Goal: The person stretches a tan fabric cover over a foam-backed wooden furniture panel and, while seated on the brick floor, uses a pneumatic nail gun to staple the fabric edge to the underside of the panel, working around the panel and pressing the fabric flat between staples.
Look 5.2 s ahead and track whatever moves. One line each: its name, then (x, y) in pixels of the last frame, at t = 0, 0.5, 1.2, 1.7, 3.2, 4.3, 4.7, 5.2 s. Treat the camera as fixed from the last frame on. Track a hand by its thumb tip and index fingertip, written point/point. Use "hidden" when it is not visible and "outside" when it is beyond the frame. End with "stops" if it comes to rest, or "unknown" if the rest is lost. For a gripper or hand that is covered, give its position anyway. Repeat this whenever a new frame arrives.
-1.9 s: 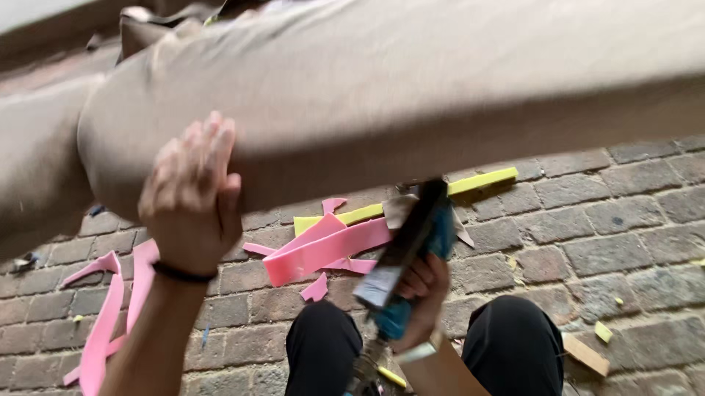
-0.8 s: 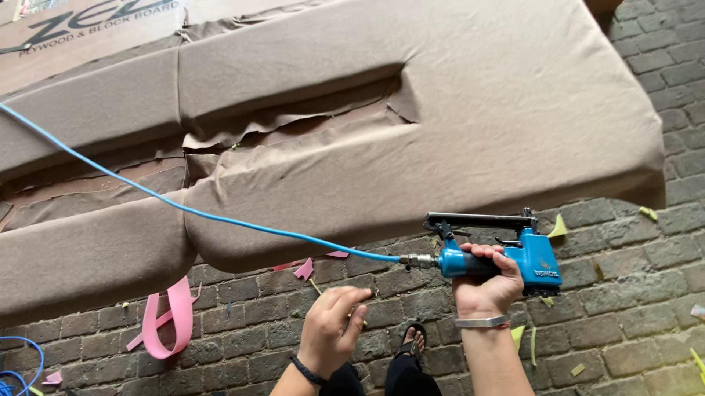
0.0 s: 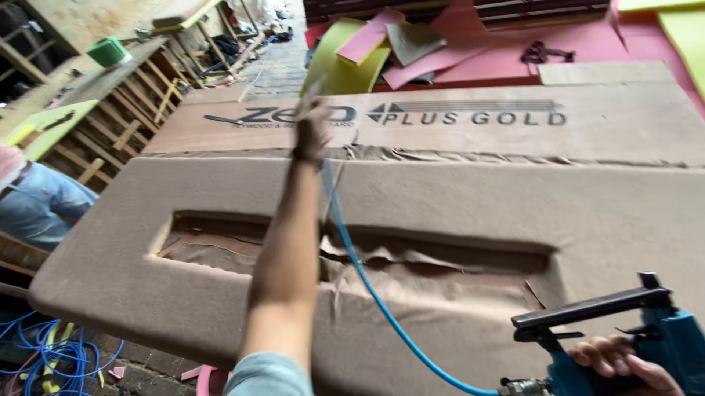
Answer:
blue pneumatic staple gun: (622, 346) outside outside outside (673, 358) stops
blue air hose: (350, 253) (423, 219) (557, 294) (476, 316) stops
tan fabric cover: (408, 303) (408, 303) (408, 303) (408, 303) (565, 375) (578, 355) (550, 333) (576, 343)
left hand: (330, 102)/(329, 100) (437, 183)/(441, 169) (582, 308)/(564, 286) outside outside outside outside/(566, 376) outside
right hand: (632, 358)/(625, 358) outside outside outside outside outside outside outside

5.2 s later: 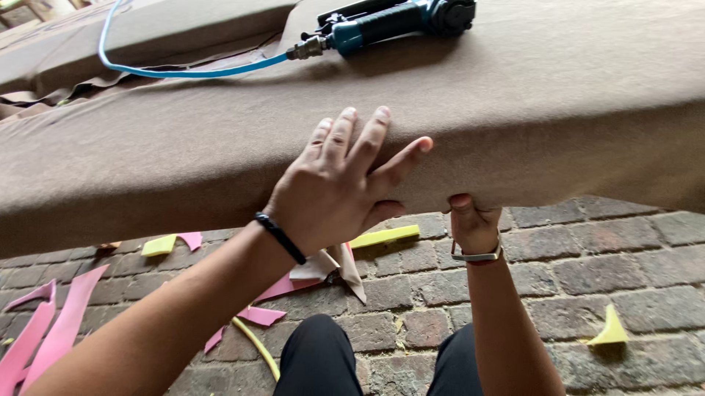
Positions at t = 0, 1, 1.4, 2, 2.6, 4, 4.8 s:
blue pneumatic staple gun: (397, 22) (397, 22) (397, 22) (397, 22) (397, 22) (466, 238) (317, 277)
blue air hose: (154, 74) (154, 74) (154, 74) (154, 74) (154, 74) outside outside
tan fabric cover: (352, 126) (236, 154) (257, 140) (219, 143) (266, 126) (242, 133) (264, 129)
left hand: (405, 208)/(426, 140) (241, 177)/(258, 129) (317, 206)/(313, 147) (152, 166)/(158, 137) (311, 203)/(308, 161) (301, 181)/(298, 157) (292, 180)/(306, 161)
right hand: (462, 204)/(466, 175) (307, 233)/(316, 210) (328, 221)/(334, 200) (331, 209)/(334, 216) (330, 183)/(327, 171) (547, 286)/(481, 196) (336, 275)/(335, 279)

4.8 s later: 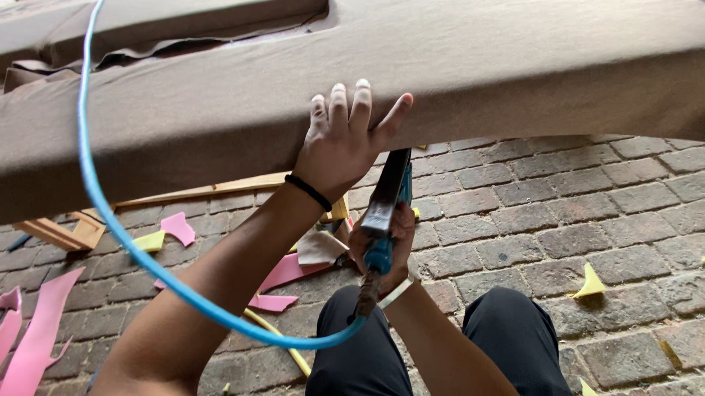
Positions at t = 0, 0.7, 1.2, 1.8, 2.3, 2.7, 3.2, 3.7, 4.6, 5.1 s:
blue pneumatic staple gun: (388, 209) (345, 220) (429, 223) (558, 164) (544, 168) (497, 200) (493, 184) (444, 209) (473, 229) (639, 159)
blue air hose: (132, 247) (121, 259) (99, 173) (400, 172) (267, 109) (296, 121) (303, 149) (265, 157) (306, 173) outside
tan fabric cover: (331, 88) (307, 90) (353, 84) (412, 69) (383, 84) (385, 75) (376, 78) (354, 75) (315, 174) (315, 174)
left hand: (373, 121)/(406, 94) (321, 141)/(346, 113) (218, 289)/(200, 239) (490, 100)/(498, 58) (515, 143)/(566, 108) (511, 105)/(578, 97) (517, 102)/(582, 87) (440, 134)/(479, 101) (403, 102)/(403, 68) (422, 153)/(404, 120)
right hand: (404, 205)/(403, 209) (359, 210)/(366, 234) (444, 215)/(435, 222) (541, 143)/(545, 147) (521, 153)/(530, 149) (517, 193)/(496, 181) (515, 176)/(502, 163) (461, 209)/(453, 213) (495, 242)/(478, 219) (630, 161)/(608, 164)

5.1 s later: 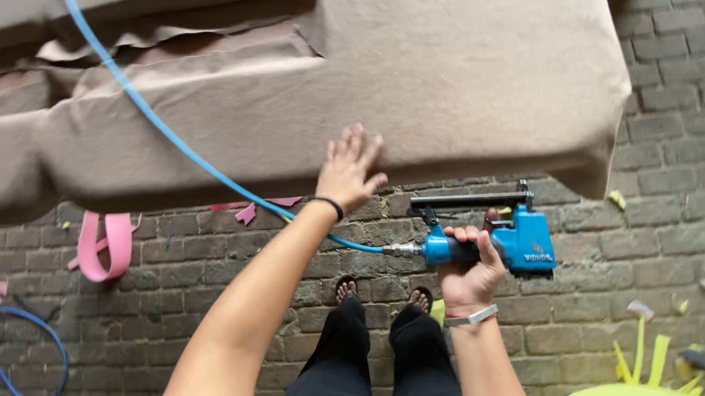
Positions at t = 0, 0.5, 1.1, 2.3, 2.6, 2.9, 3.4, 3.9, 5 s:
blue pneumatic staple gun: (490, 236) (519, 157) (365, 123) outside outside outside outside outside outside
blue air hose: (187, 152) (83, 176) outside outside outside outside outside outside outside
tan fabric cover: (331, 105) (331, 105) (331, 105) (326, 126) (325, 117) (326, 119) (326, 106) (332, 117) (330, 120)
left hand: (387, 171)/(380, 132) (289, 310)/(279, 291) (266, 209)/(260, 192) (320, 53)/(298, 60) (322, 52)/(313, 53) (312, 53)/(306, 61) (349, 37)/(327, 15) (386, 40)/(340, 31) (370, 39)/(337, 29)
right hand: (489, 233)/(489, 219) (498, 162)/(502, 149) (397, 143)/(362, 114) (437, 0)/outside (392, 36)/(373, 20) (343, 44)/(330, 19) (342, 48)/(331, 36) (355, 22)/(335, 15) (358, 4)/outside

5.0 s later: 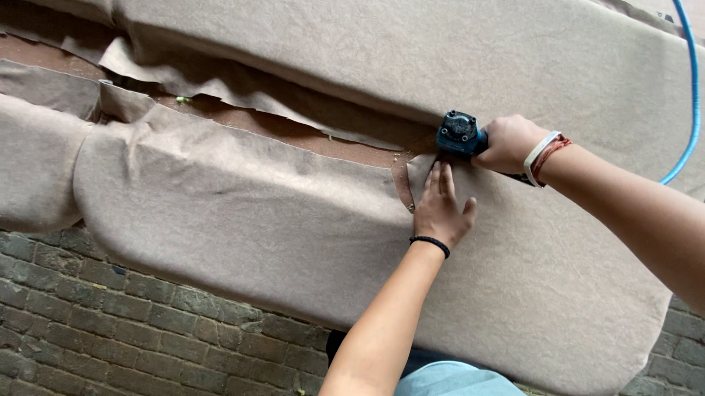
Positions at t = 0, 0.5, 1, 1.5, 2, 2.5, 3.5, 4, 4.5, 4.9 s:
blue pneumatic staple gun: (471, 140) (465, 149) (449, 179) (433, 207) (445, 218) (419, 139) (206, 68) (189, 72) (145, 66) (149, 82)
blue air hose: (695, 99) outside (694, 147) (683, 178) (680, 184) (656, 103) (177, 36) outside outside outside
tan fabric cover: (386, 215) (382, 216) (373, 214) (372, 219) (364, 210) (351, 197) (237, 156) (176, 122) (142, 127) (91, 121)
left hand: (472, 199)/(442, 161) (461, 222)/(435, 178) (427, 241)/(419, 208) (410, 264)/(411, 228) (373, 257)/(373, 221) (372, 229)/(364, 196) (223, 165)/(201, 136) (176, 80)/(176, 91) (164, 104)/(160, 115) (125, 116)/(126, 131)
right hand: (478, 161)/(493, 159) (473, 168)/(491, 165) (460, 198)/(475, 196) (454, 219)/(464, 219) (451, 236)/(450, 208) (413, 158)/(426, 167) (226, 95)/(247, 94) (203, 100)/(220, 109) (166, 91)/(187, 98) (173, 109)/(195, 116)

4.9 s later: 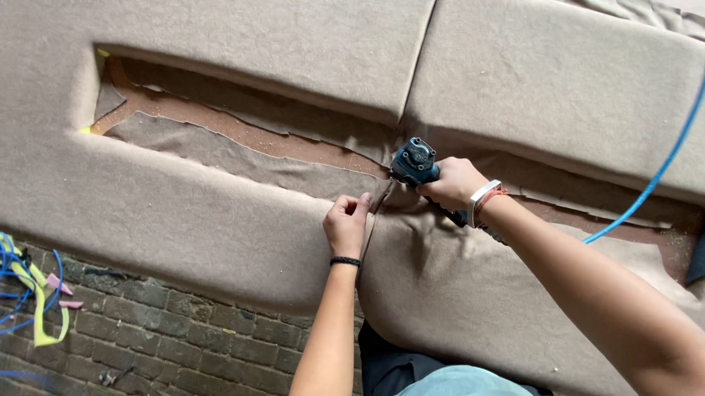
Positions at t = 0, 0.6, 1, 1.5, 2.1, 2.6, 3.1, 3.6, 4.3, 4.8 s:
blue pneumatic staple gun: (424, 174) (467, 175) (483, 196) (494, 224) (505, 218) (502, 215) (472, 203) (446, 191) (425, 185) (424, 186)
blue air hose: (661, 174) (696, 148) (644, 178) (660, 181) (618, 261) (609, 271) (599, 266) (587, 253) (576, 241) (567, 243)
tan fabric cover: (386, 215) (388, 213) (406, 160) (406, 160) (406, 160) (406, 160) (406, 160) (406, 160) (376, 151) (366, 148)
left hand: (366, 196)/(360, 208) (363, 196)/(360, 203) (375, 185)/(370, 176) (410, 150)/(418, 108) (443, 170)/(477, 140) (443, 171)/(480, 141) (433, 168)/(476, 139) (414, 162)/(464, 136) (405, 136)/(440, 128) (407, 147)/(446, 127)
right hand: (423, 191)/(434, 194) (453, 186)/(464, 193) (465, 203)/(474, 202) (478, 225)/(483, 224) (493, 212)/(497, 220) (485, 211)/(484, 212) (457, 203)/(456, 209) (434, 194)/(434, 204) (413, 190)/(414, 199) (408, 195)/(411, 205)

